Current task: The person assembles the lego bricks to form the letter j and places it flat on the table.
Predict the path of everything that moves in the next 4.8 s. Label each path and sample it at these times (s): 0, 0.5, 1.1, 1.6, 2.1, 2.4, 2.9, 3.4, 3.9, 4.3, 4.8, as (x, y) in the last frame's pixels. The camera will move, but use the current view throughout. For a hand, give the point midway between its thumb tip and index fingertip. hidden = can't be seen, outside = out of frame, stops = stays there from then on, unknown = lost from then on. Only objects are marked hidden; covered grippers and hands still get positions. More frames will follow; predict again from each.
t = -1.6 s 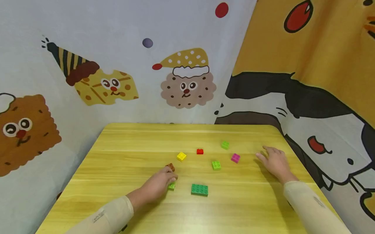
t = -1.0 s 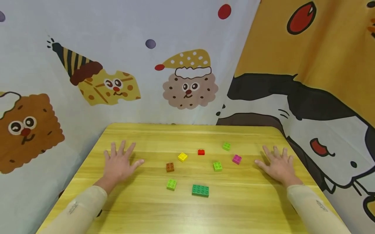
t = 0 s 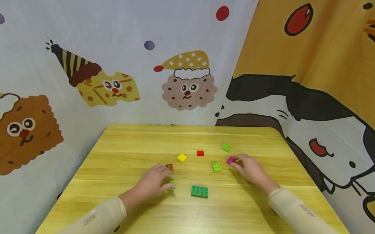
dark green 2x4 brick: (199, 191) (199, 191) (199, 192) (198, 187) (194, 172) stops
magenta 2x2 brick: (231, 161) (223, 161) (222, 160) (222, 156) (206, 164) (204, 166) (202, 168) stops
left hand: (175, 181) (195, 192) (200, 194) (198, 189) (194, 174) stops
right hand: (234, 162) (222, 164) (223, 161) (224, 159) (207, 167) (204, 169) (202, 171) (201, 173) stops

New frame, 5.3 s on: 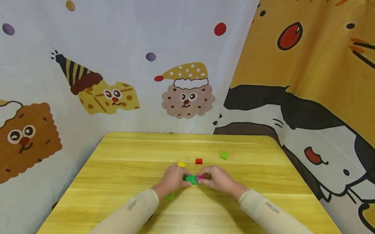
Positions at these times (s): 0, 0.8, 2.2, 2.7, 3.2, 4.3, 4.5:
lime green 2x2 brick: (170, 196) (170, 196) (170, 196) (170, 196) (170, 195) (179, 185) (182, 180)
left hand: (193, 183) (193, 183) (169, 202) (173, 199) (173, 199) (183, 188) (186, 182)

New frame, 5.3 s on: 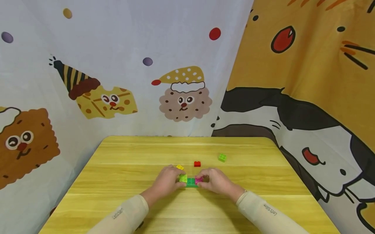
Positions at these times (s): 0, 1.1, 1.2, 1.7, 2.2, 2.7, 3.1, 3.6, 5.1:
right hand: (198, 184) (197, 184) (198, 184) (197, 184) (197, 184) (198, 182) (210, 174) (218, 177) (213, 180)

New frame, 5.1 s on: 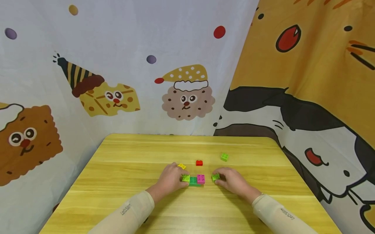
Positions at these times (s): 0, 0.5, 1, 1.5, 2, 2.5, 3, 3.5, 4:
lime green 2x2 brick: (215, 177) (216, 177) (214, 178) (209, 171) (202, 174) stops
right hand: (215, 179) (215, 180) (214, 181) (208, 174) (201, 177) (200, 176) (207, 167) (203, 173) (201, 174)

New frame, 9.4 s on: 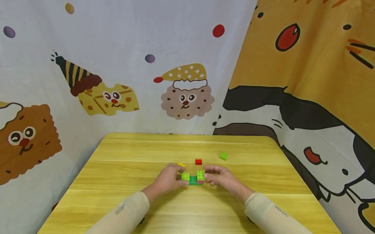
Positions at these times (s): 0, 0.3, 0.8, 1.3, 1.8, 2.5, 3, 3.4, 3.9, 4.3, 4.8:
lime green 2x2 brick: (223, 155) (223, 155) (223, 155) (224, 155) (224, 155) (223, 157) (223, 158) (225, 158) (223, 160) (220, 164) (215, 169)
right hand: (205, 172) (205, 172) (215, 164) (228, 154) (225, 156) (225, 159) (226, 160) (227, 159) (225, 162) (221, 166) (217, 171)

